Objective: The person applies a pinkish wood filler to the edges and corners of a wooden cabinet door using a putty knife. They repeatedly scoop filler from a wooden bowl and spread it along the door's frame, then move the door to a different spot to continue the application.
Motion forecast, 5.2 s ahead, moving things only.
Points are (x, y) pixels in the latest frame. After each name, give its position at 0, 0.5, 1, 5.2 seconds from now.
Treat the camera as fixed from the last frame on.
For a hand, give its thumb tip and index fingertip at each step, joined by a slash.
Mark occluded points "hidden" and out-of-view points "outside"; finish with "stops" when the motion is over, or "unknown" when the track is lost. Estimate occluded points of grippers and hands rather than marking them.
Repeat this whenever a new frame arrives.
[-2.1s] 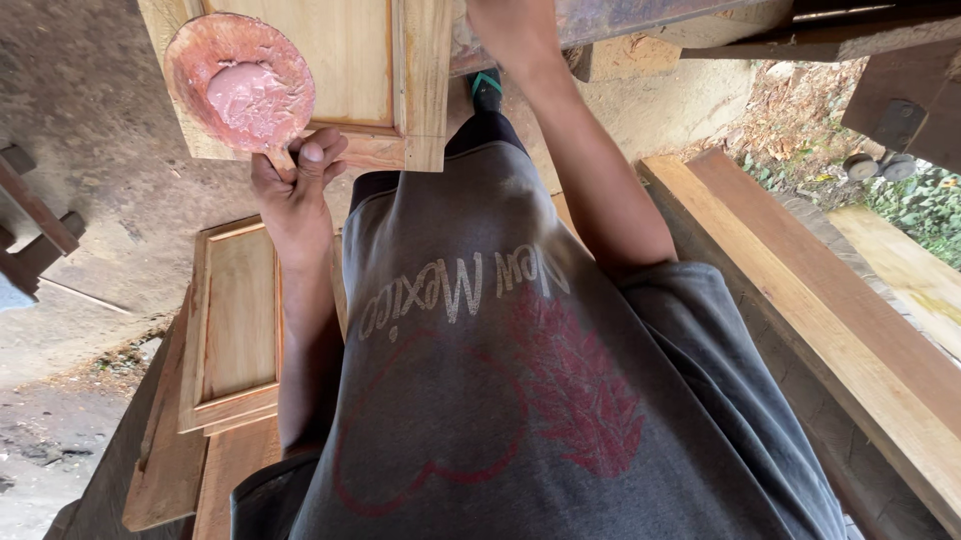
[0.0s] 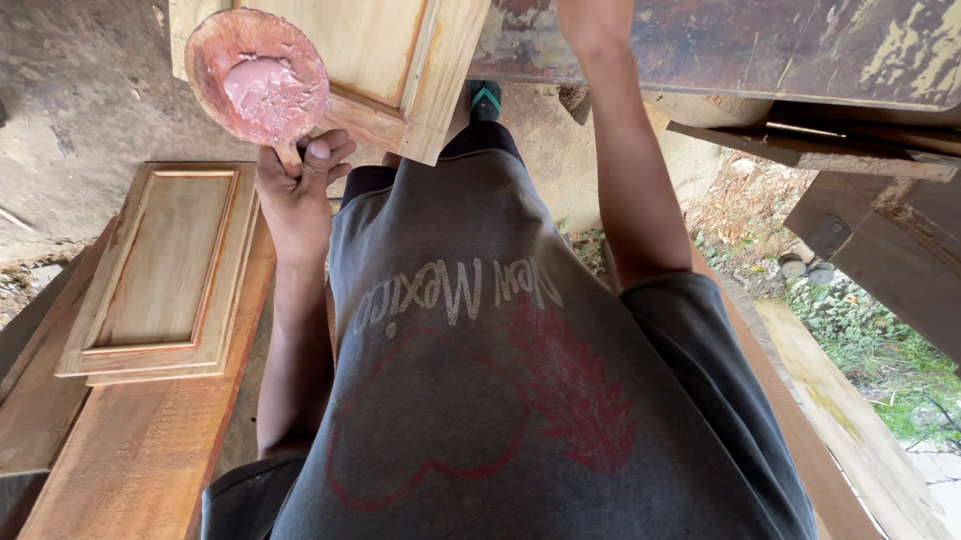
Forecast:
wooden bowl of pink filler: (257, 77) (254, 93) (259, 78) (254, 112)
left hand: (317, 139)/(309, 132) (315, 153)/(305, 145) (317, 142)/(310, 139) (315, 161)/(308, 156)

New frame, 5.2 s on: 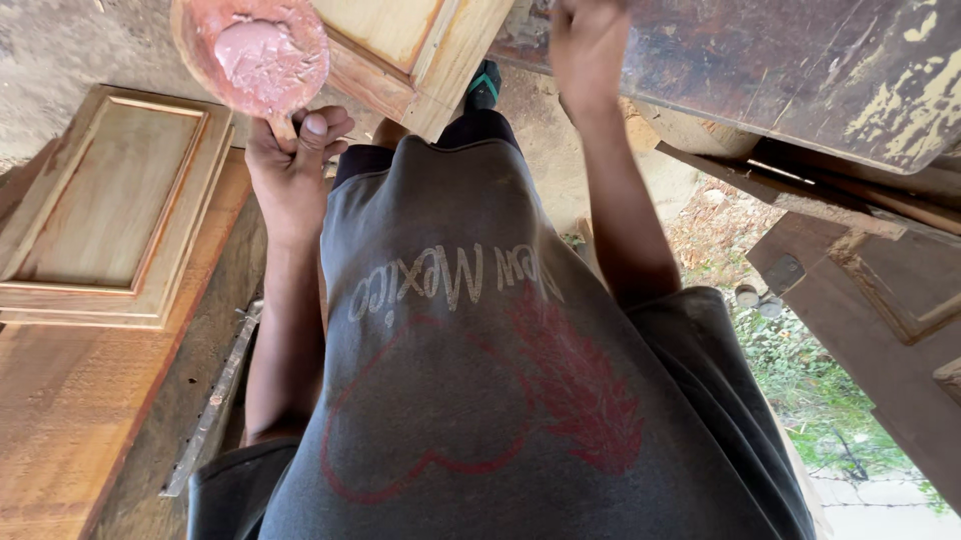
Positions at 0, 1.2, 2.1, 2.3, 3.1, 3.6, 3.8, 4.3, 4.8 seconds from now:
wooden bowl of pink filler: (252, 45) (229, 120) outside outside outside outside outside outside outside
putty knife: hidden hidden (485, 85) (467, 109) (491, 308) (469, 304) (468, 299) (493, 231) (556, 72)
light wooden cabinet door: (390, 27) (390, 27) outside outside outside stops
left hand: (314, 113)/(305, 106) (305, 149)/(290, 145) outside outside outside outside outside outside outside

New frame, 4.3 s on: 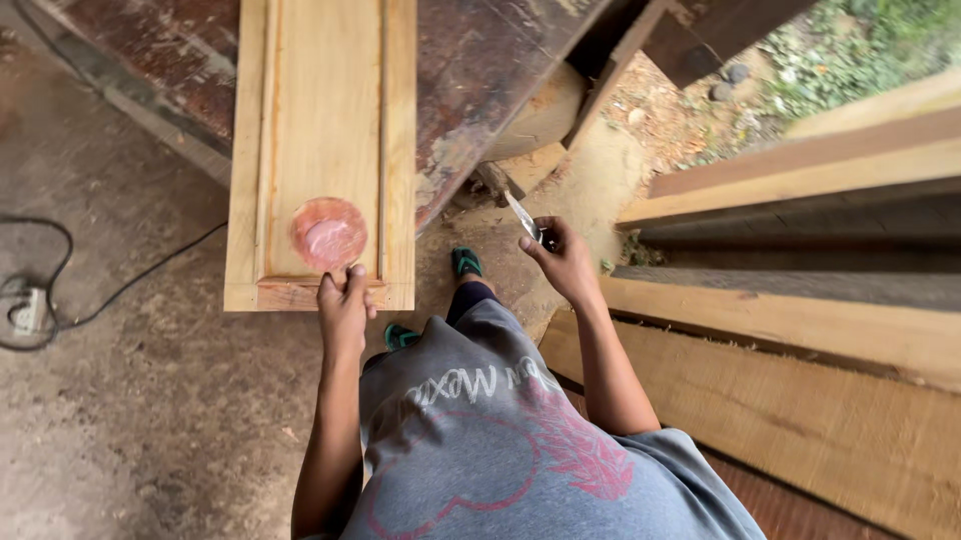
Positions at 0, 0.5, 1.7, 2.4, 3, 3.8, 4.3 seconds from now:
wooden bowl of pink filler: (329, 234) (344, 182) (320, 172) (309, 214) (301, 225) (305, 219) (295, 234)
putty knife: (529, 224) (446, 145) (435, 118) (410, 133) (414, 132) (408, 172) (419, 177)
left hand: (358, 270)/(356, 271) (378, 218)/(367, 212) (361, 196)/(346, 193) (348, 241)/(340, 241) (341, 253)/(335, 257) (342, 250)/(336, 252) (336, 263)/(329, 264)
right hand: (523, 240)/(532, 229) (464, 156)/(451, 139) (448, 127)/(439, 118) (426, 139)/(414, 134) (425, 137)/(414, 133) (417, 177)/(413, 180) (437, 183)/(427, 179)

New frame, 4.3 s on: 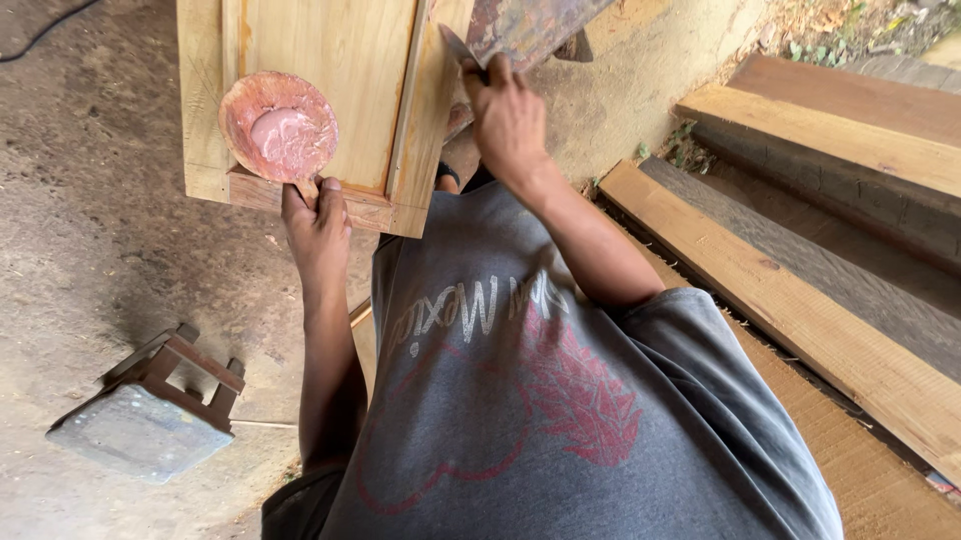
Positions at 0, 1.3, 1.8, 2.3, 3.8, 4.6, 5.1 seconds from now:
wooden bowl of pink filler: (279, 127) (291, 132) (300, 116) (292, 123) (245, 175) (207, 183) (278, 72)
putty knife: (466, 57) hidden (451, 86) hidden hidden (528, 81) outside
left hand: (333, 180)/(324, 177) (345, 181)/(336, 179) (353, 170)/(343, 167) (350, 174)/(338, 167) (312, 205)/(298, 201) (286, 207)/(274, 210) (356, 114)/(329, 108)

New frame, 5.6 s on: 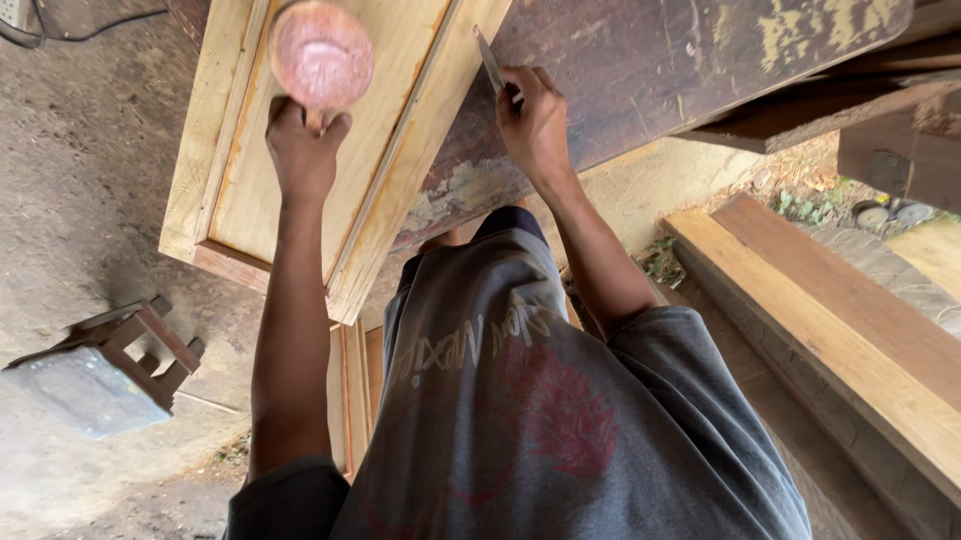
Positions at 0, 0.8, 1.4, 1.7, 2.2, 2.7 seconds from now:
wooden bowl of pink filler: (321, 56) (356, 39) (358, 50) (355, 51) (353, 60) (351, 63)
putty knife: (493, 67) (463, 72) (445, 99) (436, 131) (445, 88) (439, 104)
left hand: (344, 118)/(325, 109) (355, 82)/(337, 88) stops
right hand: (508, 94)/(504, 73) (481, 96)/(466, 81) (458, 124)/(446, 117) (452, 152)/(444, 134) (457, 120)/(447, 109) (458, 128)/(443, 111)

